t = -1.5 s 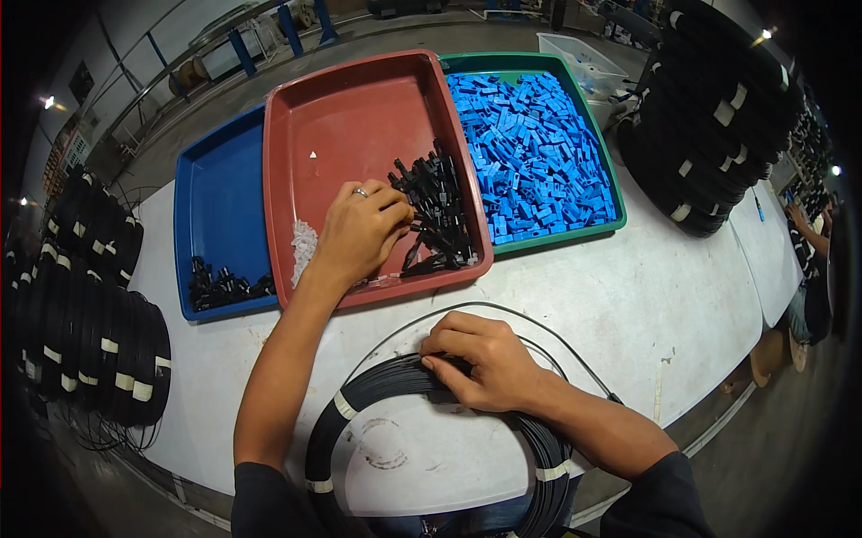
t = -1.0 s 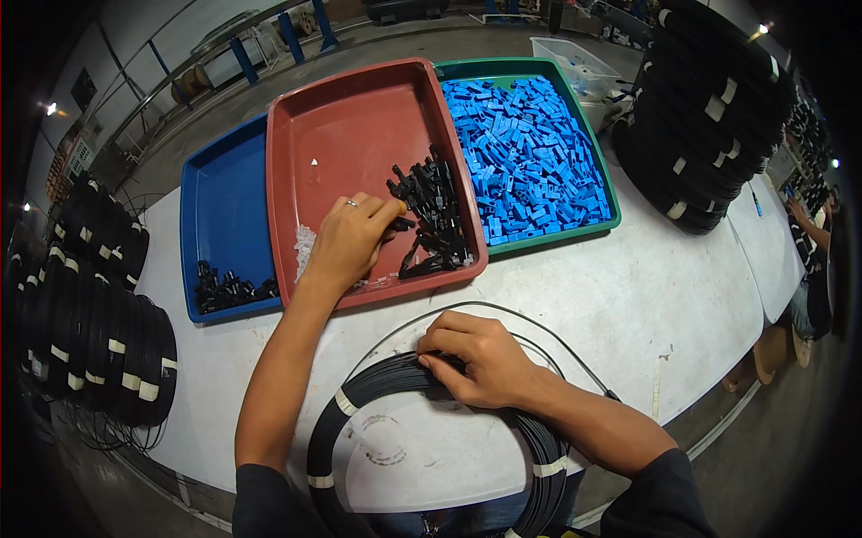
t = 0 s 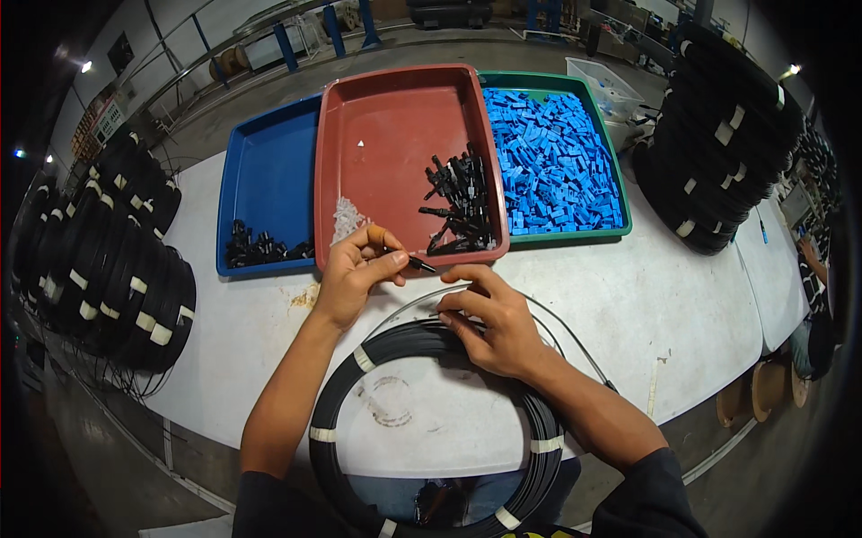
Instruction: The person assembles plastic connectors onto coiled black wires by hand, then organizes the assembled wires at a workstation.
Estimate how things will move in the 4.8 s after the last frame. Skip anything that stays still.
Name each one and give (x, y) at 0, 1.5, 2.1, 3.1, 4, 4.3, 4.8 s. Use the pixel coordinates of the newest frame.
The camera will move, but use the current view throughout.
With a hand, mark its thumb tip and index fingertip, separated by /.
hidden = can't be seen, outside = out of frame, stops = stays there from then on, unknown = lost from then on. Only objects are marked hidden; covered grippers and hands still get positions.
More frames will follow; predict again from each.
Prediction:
coiled black wire with tape bands: (411, 340) (432, 339) (430, 341) (431, 340) (428, 346) stops
black plastic connector: (416, 264) (428, 299) (429, 310) (419, 311) (430, 321) stops
left hand: (400, 255)/(396, 244) (422, 311)/(423, 295) (419, 306)/(409, 283) (426, 322)/(406, 310) (418, 322)/(415, 318) (422, 324)/(418, 320) (430, 334)/(421, 333)
right hand: (447, 320)/(444, 308) (460, 308)/(456, 299) (461, 314)/(454, 304) (456, 324)/(445, 300) (451, 329)/(448, 314) stops

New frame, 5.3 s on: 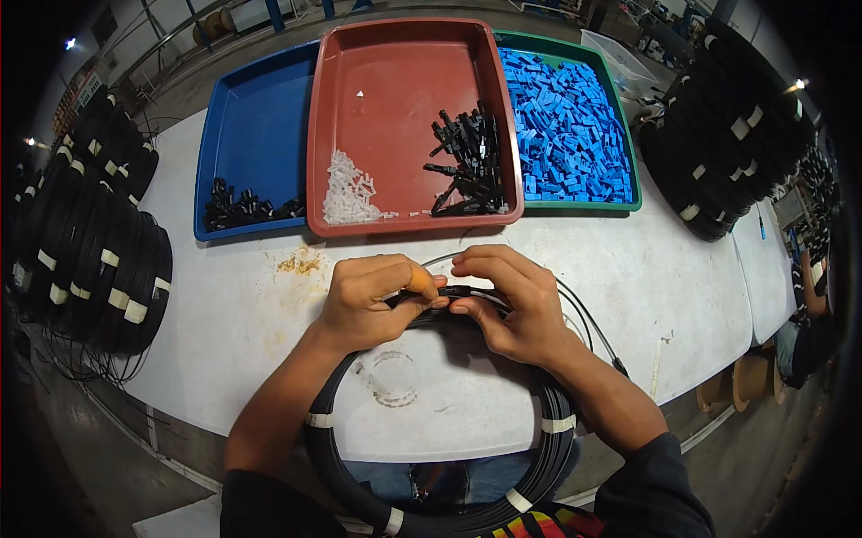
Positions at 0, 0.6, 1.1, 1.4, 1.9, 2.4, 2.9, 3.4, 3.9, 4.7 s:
coiled black wire with tape bands: (436, 319) (438, 314) (426, 309) (423, 307) (420, 310) (422, 310) (421, 308) (426, 310) (426, 308) (434, 308)
black plastic connector: (439, 292) (397, 281) (389, 217) (456, 193) hidden hidden hidden hidden hidden hidden
black plastic connector: hidden hidden hidden hidden (444, 137) (434, 129) (442, 254) (448, 246) (413, 227) (424, 250)
left hand: (436, 299)/(432, 293) (435, 285)/(420, 281) (391, 227)/(388, 216) (450, 197)/(444, 182) (428, 136)/(440, 127) (424, 143)/(430, 129) (435, 265)/(440, 254) (454, 265)/(445, 227) (413, 242)/(417, 203) (421, 259)/(413, 213)
right hand: (457, 297)/(461, 278) (460, 303)/(465, 283) (458, 298)/(453, 283) (458, 301)/(454, 286) (460, 305)/(455, 291) (460, 300)/(457, 289) (458, 289)/(459, 280) (455, 299)/(457, 286) (470, 286)/(462, 272) (484, 289)/(456, 265)

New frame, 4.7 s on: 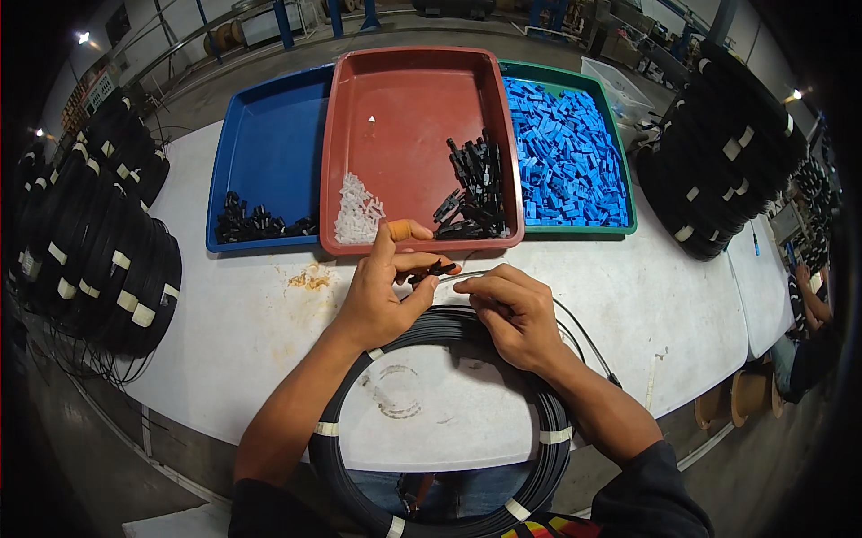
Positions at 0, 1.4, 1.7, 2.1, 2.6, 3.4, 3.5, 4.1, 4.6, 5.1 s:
black plastic connector: (431, 270) (447, 296) (448, 298) (447, 298) (442, 304) (427, 289) (430, 293) (445, 294) (464, 294) (464, 302)
left hand: (428, 279)/(421, 236) (444, 302)/(456, 281) (445, 301)/(453, 286) (437, 298)/(448, 281) (445, 306)/(446, 294) (422, 289)/(426, 283) (427, 292)/(431, 286) (457, 302)/(460, 284) (448, 303)/(445, 305) (452, 310)/(451, 312)
right hand: (486, 308)/(460, 285) (471, 305)/(475, 299) (468, 307)/(471, 298) (467, 309)/(468, 300) (466, 314)/(464, 306) (474, 303)/(478, 288) (472, 307)/(475, 293) (488, 303)/(479, 294) (481, 299)/(478, 286) (476, 307)/(476, 296)

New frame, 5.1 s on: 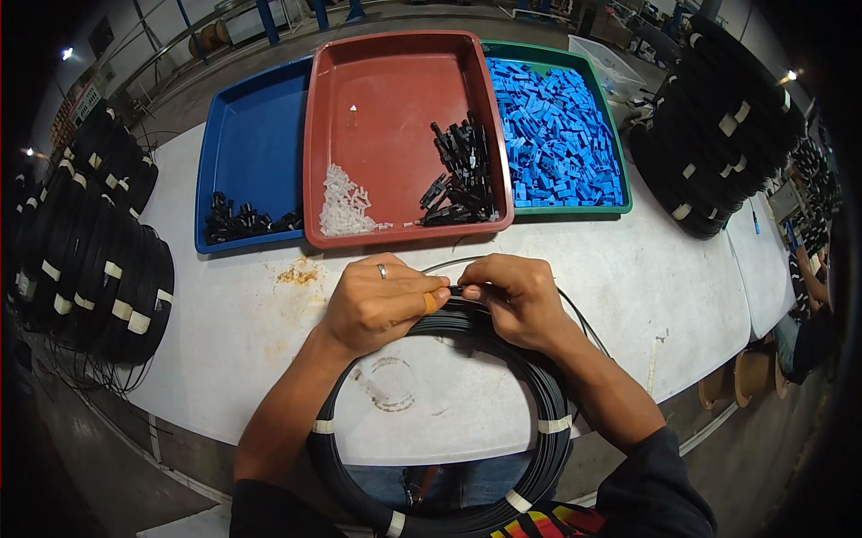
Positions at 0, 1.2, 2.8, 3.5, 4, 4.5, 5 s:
coiled black wire with tape bands: (443, 320) (441, 320) (443, 320) (443, 316) (438, 318) (436, 318) (417, 318)
black plastic connector: (454, 289) (453, 289) (456, 285) (441, 280) (438, 284) (439, 285) (427, 298)
left hand: (441, 299)/(440, 301) (439, 303)/(438, 296) (441, 298)/(443, 290) (427, 285)/(429, 243) (429, 290)/(430, 245) (431, 293)/(435, 248) (329, 210)/(332, 189)
right hand: (467, 295)/(466, 283) (474, 288)/(469, 277) (471, 291)/(466, 279) (497, 295)/(452, 273) (488, 297)/(448, 278) (477, 295)/(447, 278) (455, 307)/(443, 290)

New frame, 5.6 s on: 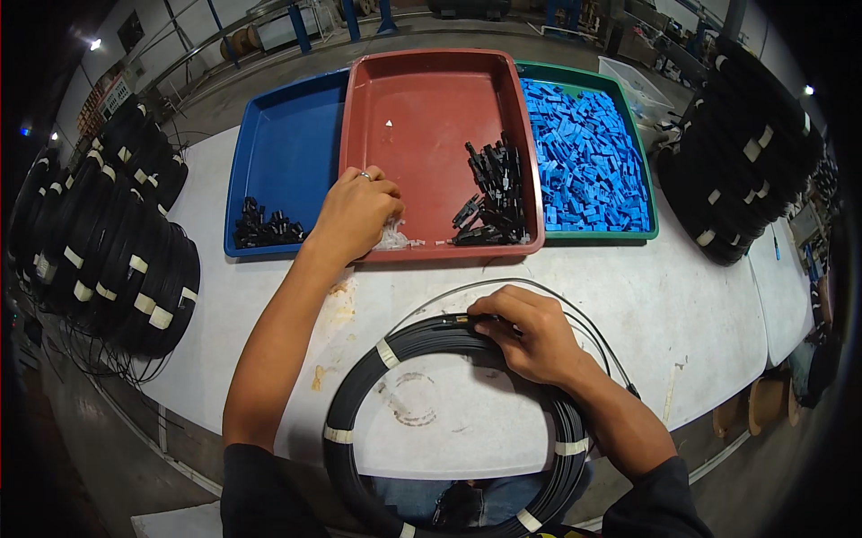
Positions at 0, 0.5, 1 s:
left hand: (380, 218)/(395, 211) (370, 203)/(376, 196) (382, 195)/(382, 192)

